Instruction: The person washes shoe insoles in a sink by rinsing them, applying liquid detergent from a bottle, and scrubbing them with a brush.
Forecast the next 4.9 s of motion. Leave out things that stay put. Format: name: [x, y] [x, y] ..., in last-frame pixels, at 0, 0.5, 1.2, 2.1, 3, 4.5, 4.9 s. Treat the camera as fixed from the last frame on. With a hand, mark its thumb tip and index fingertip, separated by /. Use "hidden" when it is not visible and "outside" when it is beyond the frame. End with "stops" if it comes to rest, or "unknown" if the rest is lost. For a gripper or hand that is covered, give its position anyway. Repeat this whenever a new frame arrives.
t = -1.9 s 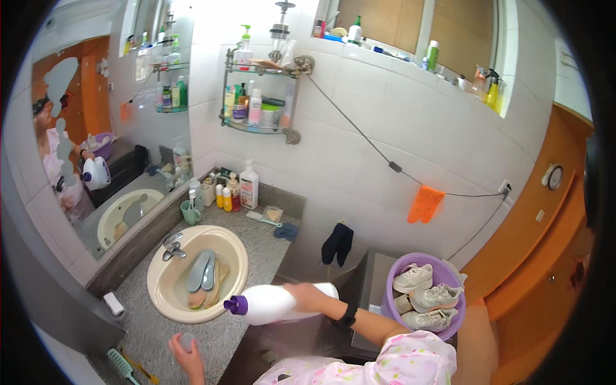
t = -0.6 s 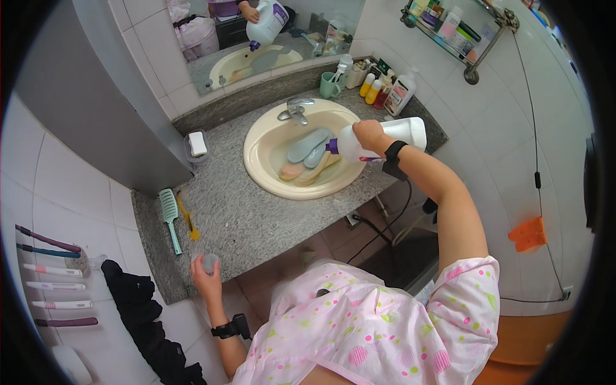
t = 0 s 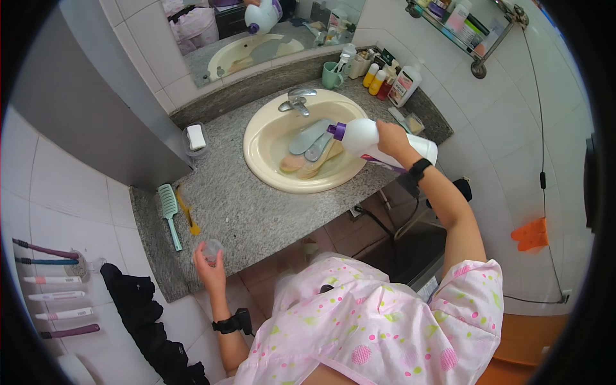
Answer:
white detergent bottle with purple spout: [380, 143] [361, 173] [359, 186] [371, 186] [375, 179] [403, 213] [368, 235]
clear plastic bottle cap: [212, 251] [248, 189] [316, 177] [328, 173] [335, 157] [417, 183] [373, 213]
left hand: [219, 252]/[204, 244] [252, 197]/[236, 179] [319, 195]/[323, 165] [335, 184]/[329, 161] [340, 167]/[332, 145] [278, 214]/[273, 182] [267, 212]/[269, 178]
right hand: [382, 140]/[379, 130] [382, 181]/[384, 173] [371, 199]/[375, 188] [380, 200]/[384, 193] [383, 193]/[390, 186] [404, 232]/[411, 230] [366, 244]/[371, 243]

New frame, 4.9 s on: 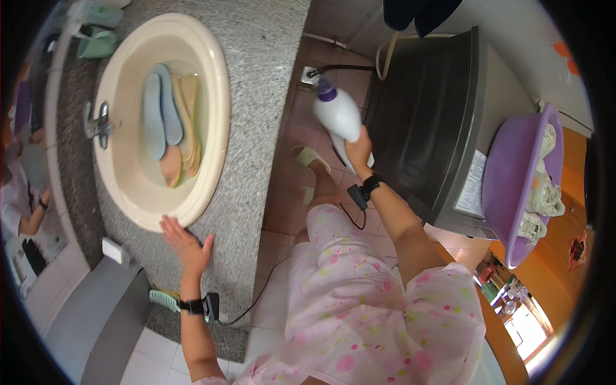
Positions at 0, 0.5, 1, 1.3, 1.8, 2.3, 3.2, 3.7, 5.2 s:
white detergent bottle with purple spout: [342, 120] [288, 122] hidden hidden hidden hidden hidden hidden hidden
gray and blue insole: [154, 116] [154, 116] [154, 116] [154, 116] [154, 116] [146, 123] [164, 123] [169, 129] hidden
gray and blue insole: [170, 108] [170, 108] [170, 108] [170, 108] [170, 108] [162, 97] [186, 89] [192, 85] hidden
peach insole with green underside: [171, 164] [171, 164] [171, 164] [171, 164] [171, 164] [171, 164] [196, 160] [202, 149] [180, 136]
peach insole with green underside: [185, 135] [185, 135] [185, 135] [185, 135] [185, 135] [185, 135] [170, 162] [152, 170] [38, 230]
pale beige insole: [191, 106] [191, 106] [191, 106] [191, 106] [191, 106] [199, 97] [212, 85] [218, 85] hidden
left hand: [211, 235]/[171, 217] [209, 248]/[165, 226] [210, 243]/[168, 224] [216, 229]/[172, 216] [162, 283]/[148, 283] [148, 315]/[146, 301] [131, 245]/[132, 235] [188, 178]/[177, 169] [199, 181]/[181, 171]
right hand: [348, 133]/[354, 126] [281, 126]/[283, 120] [305, 127]/[303, 124] [353, 150]/[351, 145] outside [164, 133]/[163, 133] [201, 133]/[201, 129] [202, 139]/[197, 124] [196, 130]/[185, 129]

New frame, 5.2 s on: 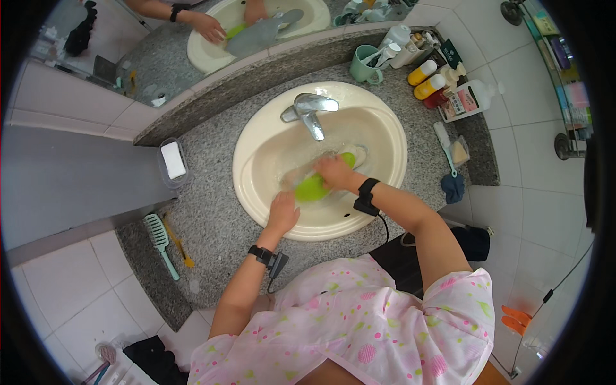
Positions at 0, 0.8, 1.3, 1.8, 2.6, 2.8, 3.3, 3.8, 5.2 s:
white rectangular scrub brush: [173, 160] [173, 160] [173, 160] [173, 160] [173, 160] [173, 160] [174, 153] [164, 176] [404, 378]
gray and blue insole: hidden [306, 165] [287, 181] stops
gray and blue insole: hidden [329, 169] [355, 162] [357, 168] [335, 186] stops
peach insole with green underside: [322, 180] [316, 165] [312, 162] [337, 151] [324, 164] stops
left hand: [298, 210]/[294, 191] [296, 209]/[293, 198] [299, 209]/[296, 199] [299, 208]/[296, 196] [253, 205]/[250, 193] [192, 188]/[183, 178] [186, 163]/[167, 164] [172, 183]/[166, 183] [341, 246]/[350, 229]
right hand: [324, 181]/[317, 170] [332, 161]/[332, 154] [331, 187]/[317, 171] [335, 178]/[325, 167] [339, 185]/[335, 172] [365, 199]/[360, 185] [387, 213]/[384, 197] [384, 208]/[379, 191] [401, 378]/[405, 376]

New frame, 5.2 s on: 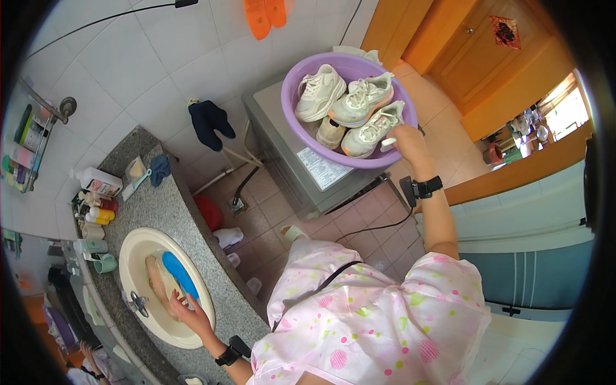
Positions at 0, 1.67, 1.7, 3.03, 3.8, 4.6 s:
gray and blue insole: [176, 318] [176, 318] [176, 318] [155, 330] [120, 336] [120, 336]
gray and blue insole: [180, 274] [177, 287] [179, 286] [185, 278] [169, 270] [162, 291]
peach insole with green underside: [168, 284] [173, 291] [177, 291] [192, 284] [180, 270] [186, 272]
peach insole with green underside: [157, 282] [157, 282] [157, 282] [180, 293] [182, 296] [184, 298]
left hand: [187, 296]/[174, 291] [194, 303]/[187, 304] [194, 299]/[185, 301] [210, 284]/[200, 287] [214, 275]/[214, 278] [200, 288]/[192, 295]
right hand: [395, 143]/[391, 138] [177, 277]/[165, 287] [179, 278]/[165, 288] [206, 268]/[195, 279] [202, 267]/[206, 276] [182, 281]/[180, 286]

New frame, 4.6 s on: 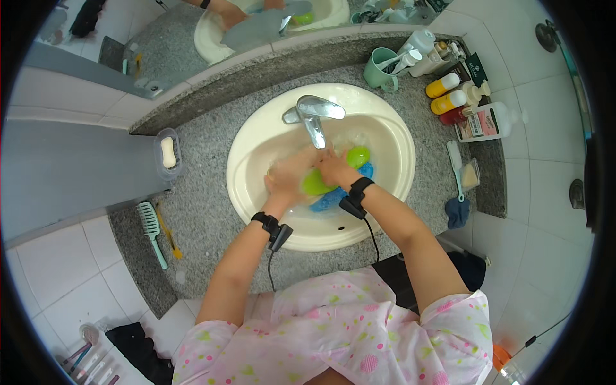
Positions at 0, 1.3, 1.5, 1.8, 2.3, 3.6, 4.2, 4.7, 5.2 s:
gray and blue insole: [286, 197] [286, 197] [286, 197] [286, 197] [286, 197] [279, 195] [299, 208] [299, 208] hidden
gray and blue insole: [337, 193] [337, 193] [337, 193] [337, 193] [337, 193] [346, 183] stops
peach insole with green underside: [329, 174] [322, 168] [321, 178] [324, 181] [312, 167] [327, 178] [322, 183] [318, 192] [314, 197]
peach insole with green underside: [296, 164] [300, 153] [300, 153] [300, 153] [297, 151] [309, 163] [300, 167] [303, 161] [298, 168]
pale beige insole: hidden hidden hidden hidden [309, 191] [309, 191] [334, 145] [337, 150] [340, 151]
left hand: [309, 197]/[297, 171] [305, 189]/[305, 171] [306, 193]/[305, 173] [305, 195]/[308, 175] [284, 175]/[280, 166] [314, 209]/[310, 191] [288, 182]/[285, 169] [295, 172]/[294, 165] [300, 187]/[300, 188]
right hand: [322, 171]/[313, 160] [339, 161]/[331, 152] [338, 170]/[336, 168] [346, 174]/[334, 165] [333, 157]/[329, 149] [347, 203]/[335, 191] [345, 157]/[343, 149] [340, 170]/[340, 167] [322, 184]/[321, 184]

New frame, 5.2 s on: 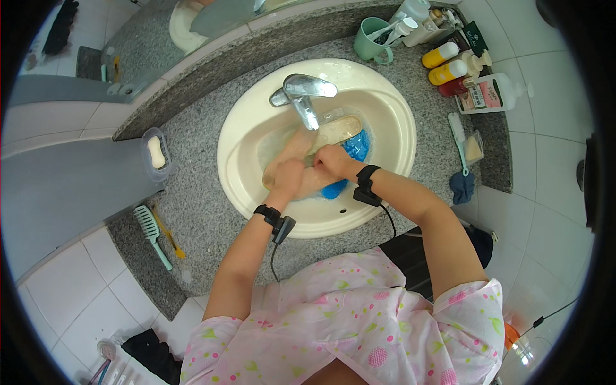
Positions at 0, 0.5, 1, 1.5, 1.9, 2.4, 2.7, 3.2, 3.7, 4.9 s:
gray and blue insole: [346, 166] [346, 166] [346, 166] [346, 166] [346, 166] [350, 181] [345, 175] [353, 160] [357, 157] [364, 170]
peach insole with green underside: [314, 180] [313, 180] [318, 177] [318, 175] [318, 180] [318, 177] [314, 175] [314, 170] [321, 171] [332, 165]
left hand: [298, 171]/[298, 172] [298, 171]/[298, 171] [294, 171]/[297, 171] [295, 171]/[293, 150] [302, 187]/[295, 167] [308, 202]/[302, 179] [305, 201]/[301, 183] [310, 203]/[311, 188] [300, 180]/[298, 177] [302, 195]/[304, 188]
right hand: [321, 166]/[319, 166] [319, 166]/[318, 164] [342, 155]/[340, 154] [341, 147]/[324, 127] [338, 165]/[328, 142] [341, 186]/[336, 160] [330, 184]/[328, 162] [328, 191]/[323, 180] [346, 181]/[347, 171] [336, 187]/[332, 176]

